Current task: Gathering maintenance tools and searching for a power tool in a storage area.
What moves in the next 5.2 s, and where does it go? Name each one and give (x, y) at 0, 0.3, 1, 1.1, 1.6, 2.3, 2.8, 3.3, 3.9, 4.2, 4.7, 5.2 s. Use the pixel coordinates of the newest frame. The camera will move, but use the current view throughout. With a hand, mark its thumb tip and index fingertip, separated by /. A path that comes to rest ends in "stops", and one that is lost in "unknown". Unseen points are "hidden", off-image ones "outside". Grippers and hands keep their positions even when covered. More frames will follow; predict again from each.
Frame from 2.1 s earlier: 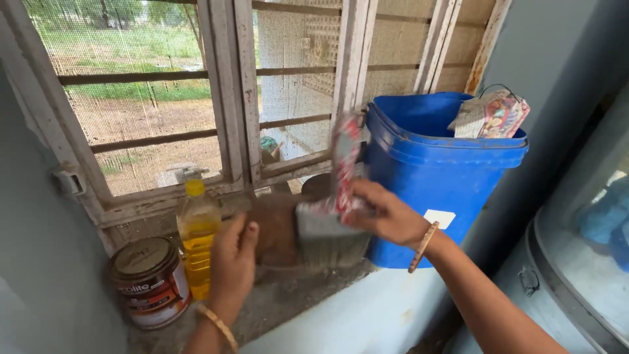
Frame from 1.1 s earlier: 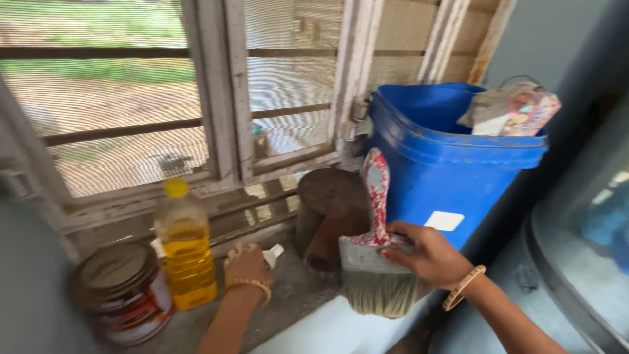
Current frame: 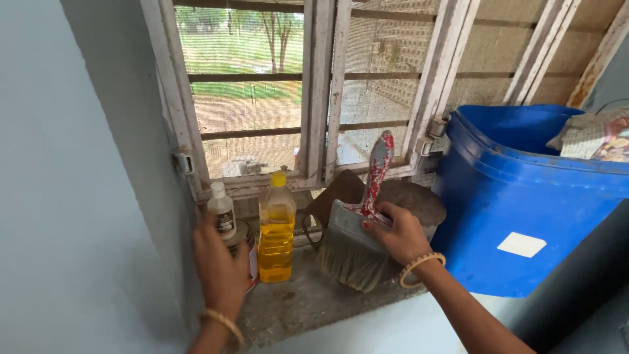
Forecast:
wide paintbrush with red and white handle: (364, 218) (351, 225) (347, 203) (361, 212) (384, 254) outside outside outside outside outside (425, 280) (375, 225)
rusty flat metal trowel: (327, 205) (314, 220) (305, 208) (309, 208) (347, 234) (491, 333) outside outside outside hidden hidden hidden
left hand: (244, 238)/(214, 212) (311, 262)/(314, 253) (314, 250)/(322, 235) (309, 242)/(316, 220) (331, 226)/(346, 213) (467, 328)/(481, 325) outside outside outside outside (326, 300)/(324, 282) (334, 252)/(335, 241)
right hand: (366, 224)/(373, 209) (357, 235)/(357, 214) (352, 214)/(356, 195) (365, 222)/(372, 203) (389, 276)/(391, 257) outside outside outside outside outside (425, 289)/(444, 283) (388, 252)/(392, 232)

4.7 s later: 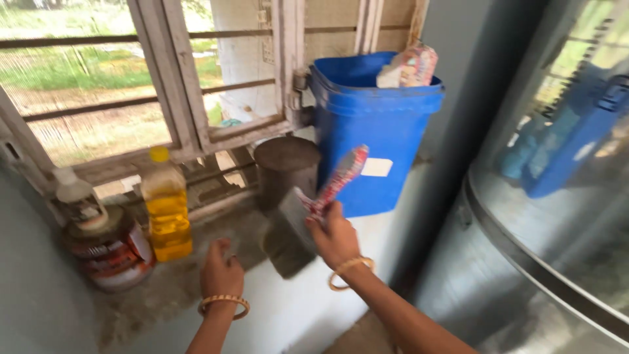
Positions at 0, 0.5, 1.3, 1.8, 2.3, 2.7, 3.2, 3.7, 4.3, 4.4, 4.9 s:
wide paintbrush with red and white handle: (310, 212) (264, 179) (331, 149) (319, 148) (338, 159) (314, 160) (284, 153) (282, 153) (285, 156) (290, 152) (293, 155)
dark rusty round metal canister: (287, 172) (287, 172) (282, 171) (264, 174) (261, 176) (238, 189) (231, 173) (235, 177) stops
left hand: (233, 258)/(228, 243) (234, 214)/(233, 204) (264, 160)/(265, 173) (261, 175)/(265, 191) (246, 164)/(245, 177) (203, 173)/(208, 192) (273, 200)/(261, 163) (261, 203)/(260, 172) stops
right hand: (309, 219)/(325, 211) (279, 200)/(280, 182) (329, 155)/(344, 144) (316, 161)/(331, 149) (336, 172)/(350, 160) (314, 172)/(328, 160) (287, 167)/(292, 151) (286, 169)/(283, 153) (291, 175)/(289, 157) (286, 162)/(294, 148) (299, 169)/(304, 155)

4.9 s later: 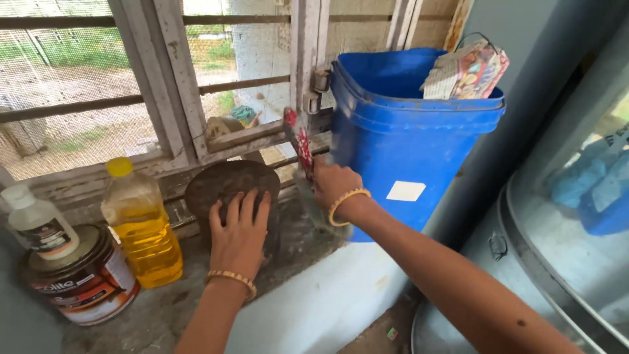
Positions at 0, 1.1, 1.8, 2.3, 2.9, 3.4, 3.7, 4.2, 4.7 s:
wide paintbrush with red and white handle: (307, 172) (312, 207) (332, 184) (319, 165) (297, 165) (397, 240) (509, 246) (556, 236) (576, 194)
blue plastic bucket with items inside: (408, 141) (408, 141) (408, 141) (408, 141) (408, 141) (408, 141) (412, 155) (487, 176) (438, 170)
left hand: (262, 230)/(264, 194) (263, 229)/(265, 194) (263, 229)/(264, 194) (258, 234)/(264, 193) (267, 220)/(269, 203) (318, 180)/(303, 145) (418, 140)/(397, 100) (472, 239)/(462, 213) (421, 265)/(405, 267)
right hand: (313, 189)/(320, 172) (313, 209)/(330, 192) (337, 204)/(345, 186) (332, 184)/(337, 166) (309, 190)/(312, 185) (406, 246)/(408, 227) (511, 247)/(505, 228) (546, 247)/(544, 237) (557, 231)/(553, 218)

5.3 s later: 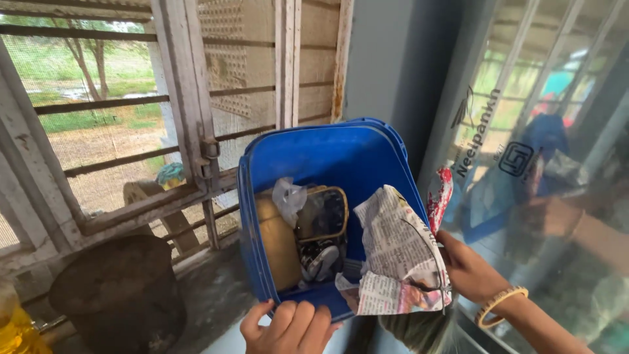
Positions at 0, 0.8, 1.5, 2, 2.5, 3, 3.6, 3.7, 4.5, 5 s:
wide paintbrush with red and white handle: (435, 221) (415, 219) (424, 194) (428, 197) (417, 186) (401, 213) (380, 197) (382, 201) (323, 250) (319, 271)
blue plastic bucket with items inside: (332, 224) (301, 218) (330, 223) (334, 241) (323, 230) (314, 196) (305, 200) (305, 201) (247, 209) (240, 211)
left hand: (337, 321)/(320, 317) (322, 322)/(301, 314) (346, 317)/(335, 315) outside/(339, 347) (332, 339)/(323, 334) (319, 248)/(297, 237) (300, 194)/(275, 180) (309, 200)/(283, 185) (247, 226)/(213, 215) (237, 226)/(195, 226)
right hand: (430, 259)/(423, 237) (416, 238)/(408, 218) (421, 255)/(413, 219) (425, 263)/(415, 223) (419, 249)/(409, 216) (397, 211)/(389, 193) (378, 201)/(382, 184) (379, 203)/(386, 186) (320, 251)/(332, 232) (316, 282)/(327, 266)

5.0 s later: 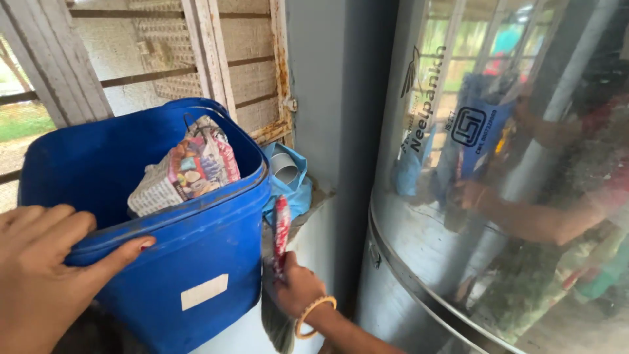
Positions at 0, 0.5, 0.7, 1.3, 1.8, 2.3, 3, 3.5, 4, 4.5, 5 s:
wide paintbrush with red and white handle: (279, 270) (326, 250) (332, 254) (277, 223) (300, 220) (358, 239) (321, 246) (293, 237) (301, 236) (287, 201) (293, 217)
blue plastic bucket with items inside: (157, 226) (160, 227) (160, 227) (154, 228) (159, 227) (158, 224) (175, 235) (163, 247) (167, 245) (166, 243) (171, 248)
left hand: (151, 246)/(87, 257) (219, 300)/(232, 262) (246, 321)/(267, 280) (241, 303)/(257, 270) (232, 301)/(256, 268) (236, 307)/(267, 267) (195, 313)/(196, 263) (152, 303)/(128, 269) (127, 301)/(64, 277) (32, 225)/(58, 218) (68, 216)/(97, 215)
right hand: (277, 284)/(288, 264) (322, 258)/(338, 241) (331, 263)/(344, 242) (272, 237)/(276, 231) (313, 238)/(306, 219) (360, 253)/(365, 229) (323, 265)/(326, 234) (294, 254)/(299, 218) (302, 251)/(310, 218) (278, 214)/(291, 181) (280, 230)/(298, 191)

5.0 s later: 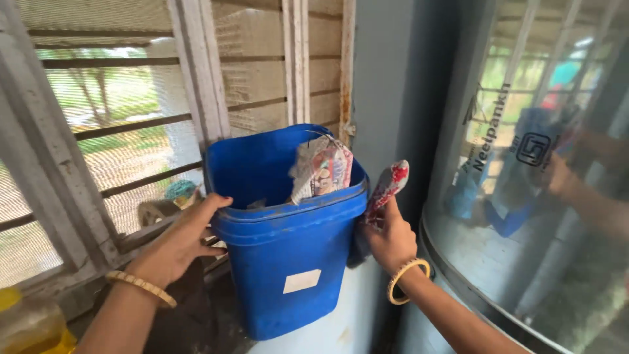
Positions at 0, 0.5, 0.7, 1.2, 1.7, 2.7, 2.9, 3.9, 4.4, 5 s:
wide paintbrush with red and white handle: (374, 213) (393, 233) (380, 236) (361, 228) (352, 229) (370, 239) (386, 251) outside outside outside
blue plastic bucket with items inside: (287, 228) (261, 209) (258, 208) (269, 201) (274, 188) (295, 208) (313, 216) (348, 283) (348, 283) hidden
left hand: (227, 195)/(228, 201) (242, 198)/(243, 212) (236, 185)/(241, 201) (232, 153)/(233, 165) (221, 140)/(233, 136) (278, 209)/(244, 197) (313, 243)/(279, 233) outside outside outside
right hand: (363, 224)/(379, 192) (373, 247)/(387, 225) (369, 250)/(383, 231) (352, 245)/(364, 223) (344, 253)/(354, 231) (366, 256)/(371, 233) (385, 267)/(389, 238) outside outside outside

